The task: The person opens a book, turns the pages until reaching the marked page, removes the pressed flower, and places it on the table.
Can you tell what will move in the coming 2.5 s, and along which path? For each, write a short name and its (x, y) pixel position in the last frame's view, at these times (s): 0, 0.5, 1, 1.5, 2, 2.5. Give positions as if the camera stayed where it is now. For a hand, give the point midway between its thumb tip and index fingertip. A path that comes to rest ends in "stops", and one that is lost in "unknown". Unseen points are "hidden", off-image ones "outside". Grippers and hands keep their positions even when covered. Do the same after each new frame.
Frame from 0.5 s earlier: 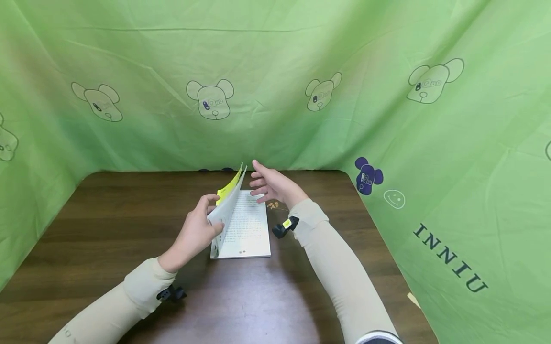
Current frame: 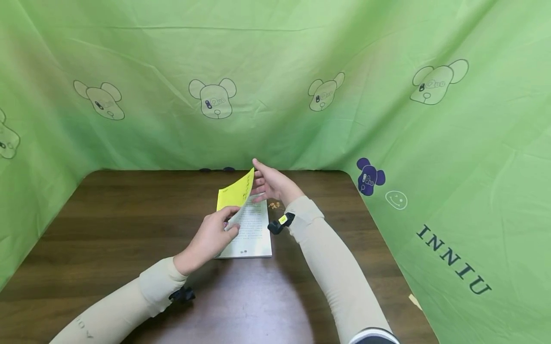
left hand: (255, 218) (265, 228) (260, 236) (262, 243) (263, 246) (263, 249)
right hand: (265, 169) (267, 180) (271, 184) (275, 188) (278, 192) (280, 193)

